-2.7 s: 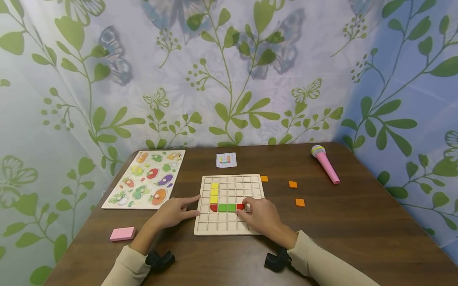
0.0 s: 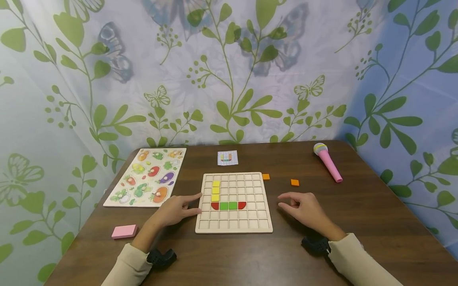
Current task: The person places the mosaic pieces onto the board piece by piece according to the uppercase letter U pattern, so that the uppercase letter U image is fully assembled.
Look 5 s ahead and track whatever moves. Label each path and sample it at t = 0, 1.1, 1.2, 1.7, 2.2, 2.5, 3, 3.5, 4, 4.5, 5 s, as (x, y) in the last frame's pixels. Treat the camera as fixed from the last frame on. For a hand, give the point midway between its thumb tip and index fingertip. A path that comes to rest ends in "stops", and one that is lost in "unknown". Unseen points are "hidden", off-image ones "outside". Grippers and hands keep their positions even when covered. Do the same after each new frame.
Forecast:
orange square mosaic piece: hidden (301, 200) (302, 200) (302, 201) (300, 200) (299, 199) (297, 200) (289, 201) (284, 199) (276, 196) (270, 197)
right hand: (282, 204) (305, 203) (305, 203) (307, 202) (305, 203) (304, 203) (302, 203) (294, 204) (288, 203) (281, 200) (274, 200)

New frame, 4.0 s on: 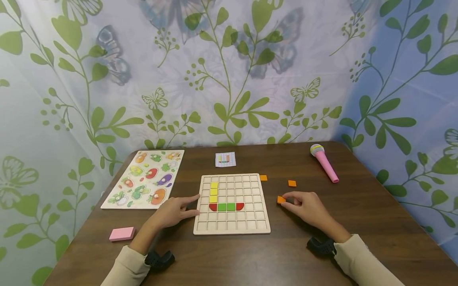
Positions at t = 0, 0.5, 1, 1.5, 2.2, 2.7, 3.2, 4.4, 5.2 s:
orange square mosaic piece: (281, 199) (274, 197) (267, 197) (258, 196) (245, 195) (242, 197) (242, 196) (238, 197) (238, 197)
right hand: (286, 203) (278, 200) (271, 200) (262, 199) (248, 198) (246, 199) (246, 199) (246, 195) (283, 177)

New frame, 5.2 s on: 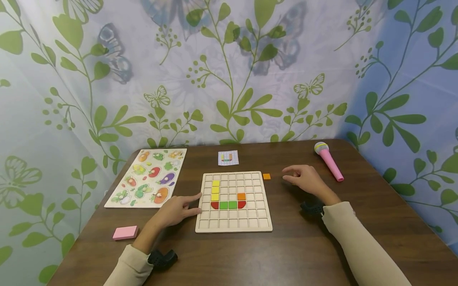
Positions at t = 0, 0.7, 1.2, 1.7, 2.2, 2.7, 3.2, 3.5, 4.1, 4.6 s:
orange square mosaic piece: (295, 182) (295, 182) (295, 182) (295, 182) (294, 181) (292, 181) (285, 180) (283, 180) (264, 183) (246, 183)
right hand: (286, 176) (300, 182) (301, 183) (301, 184) (300, 183) (297, 183) (290, 182) (288, 182) (268, 185) (250, 185)

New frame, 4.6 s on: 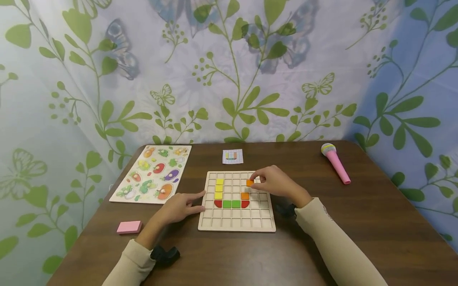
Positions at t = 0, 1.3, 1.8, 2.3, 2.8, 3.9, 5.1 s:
right hand: (254, 185) (248, 190) (248, 190) (257, 180) (271, 175) (276, 177) (276, 178)

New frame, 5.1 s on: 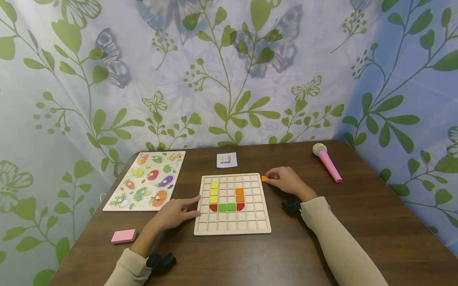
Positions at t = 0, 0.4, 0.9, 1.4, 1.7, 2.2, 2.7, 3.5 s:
orange square mosaic piece: (264, 179) (264, 177) (261, 178) (255, 180) (251, 181) (248, 182) (241, 182) hidden
right hand: (269, 180) (269, 179) (266, 179) (259, 181) (255, 183) (252, 184) (244, 184) unknown

